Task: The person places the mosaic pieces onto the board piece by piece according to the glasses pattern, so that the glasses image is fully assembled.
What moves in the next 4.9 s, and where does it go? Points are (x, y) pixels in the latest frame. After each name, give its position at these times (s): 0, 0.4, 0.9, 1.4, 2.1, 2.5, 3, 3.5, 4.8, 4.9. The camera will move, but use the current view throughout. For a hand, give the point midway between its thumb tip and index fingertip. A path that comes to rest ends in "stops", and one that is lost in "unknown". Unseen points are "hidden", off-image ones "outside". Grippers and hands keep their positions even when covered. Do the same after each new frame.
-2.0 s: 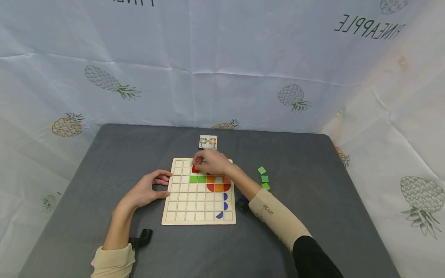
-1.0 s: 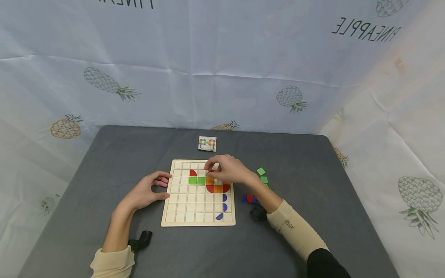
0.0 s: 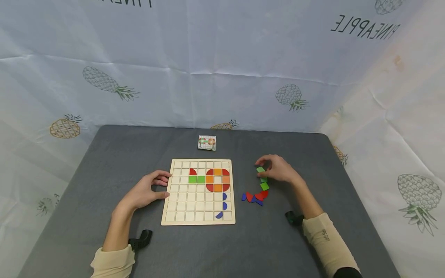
light green square tile: (260, 170) (260, 167) (260, 166) (255, 163) (223, 163) (201, 165) (187, 169) stops
right hand: (258, 173) (260, 170) (261, 169) (256, 166) (222, 166) (199, 168) (184, 173) (183, 173) (236, 174) (241, 175)

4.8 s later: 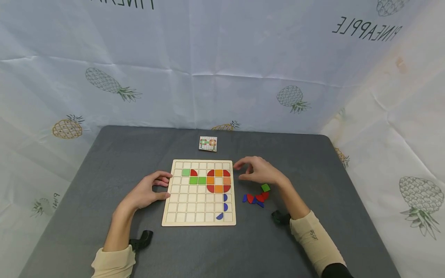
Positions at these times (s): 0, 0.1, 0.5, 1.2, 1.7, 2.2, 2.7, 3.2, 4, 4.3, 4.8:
red quarter-circle tile: (266, 195) (266, 195) (266, 195) (266, 195) (265, 195) (257, 190) (242, 184) (221, 175) (181, 168) (177, 170) (177, 173)
right hand: (237, 175) (242, 176) (258, 189) (265, 199) (265, 199) (256, 195) (240, 187) (219, 177) (180, 167) (174, 169) (174, 172)

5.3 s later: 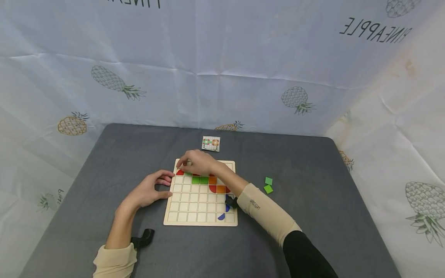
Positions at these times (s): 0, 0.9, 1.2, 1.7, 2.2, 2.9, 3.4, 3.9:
light green square tile: (268, 181) (268, 181) (268, 181) (268, 181) (269, 180) (266, 177) (239, 175) (204, 177)
right hand: (178, 170) (224, 176) (246, 179) (268, 183) (270, 183) (267, 181) (239, 179) (203, 180)

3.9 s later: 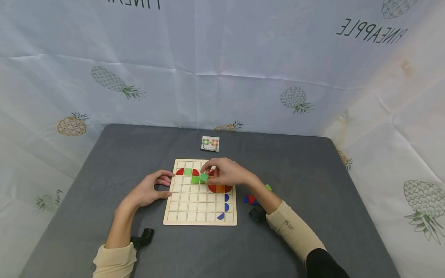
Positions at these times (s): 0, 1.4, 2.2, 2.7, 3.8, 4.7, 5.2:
light green square tile: (204, 177) (178, 180) stops
red quarter-circle tile: (252, 199) (252, 199) (252, 199) (252, 199) (251, 195) (222, 186) (189, 186)
right hand: (202, 180) (177, 182) (214, 182) (243, 195) (250, 199) (218, 190) (185, 191)

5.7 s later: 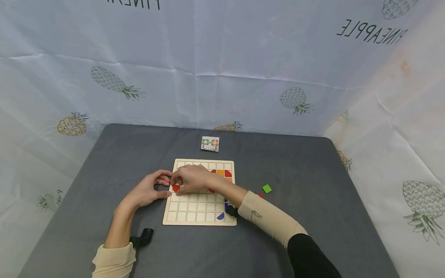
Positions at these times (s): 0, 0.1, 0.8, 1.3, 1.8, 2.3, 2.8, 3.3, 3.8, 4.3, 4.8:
green square tile: (267, 188) (267, 188) (267, 188) (267, 188) (267, 188) (267, 189) (267, 189) (267, 189) (266, 189) (250, 184) (219, 185)
right hand: (172, 192) (172, 192) (175, 191) (173, 194) (183, 191) (215, 187) (252, 189) (267, 193) (266, 193) (248, 188) (217, 188)

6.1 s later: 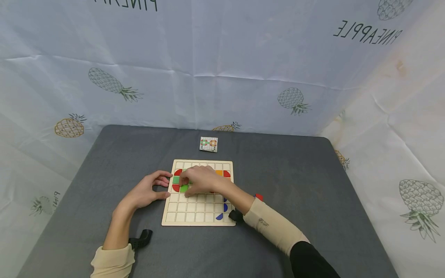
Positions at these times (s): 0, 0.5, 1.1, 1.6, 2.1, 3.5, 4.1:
red quarter-circle tile: (260, 197) (260, 197) (260, 197) (260, 197) (261, 195) (254, 190) (216, 187)
right hand: (181, 194) (197, 194) (239, 193) (258, 200) (260, 199) (253, 195) (213, 191)

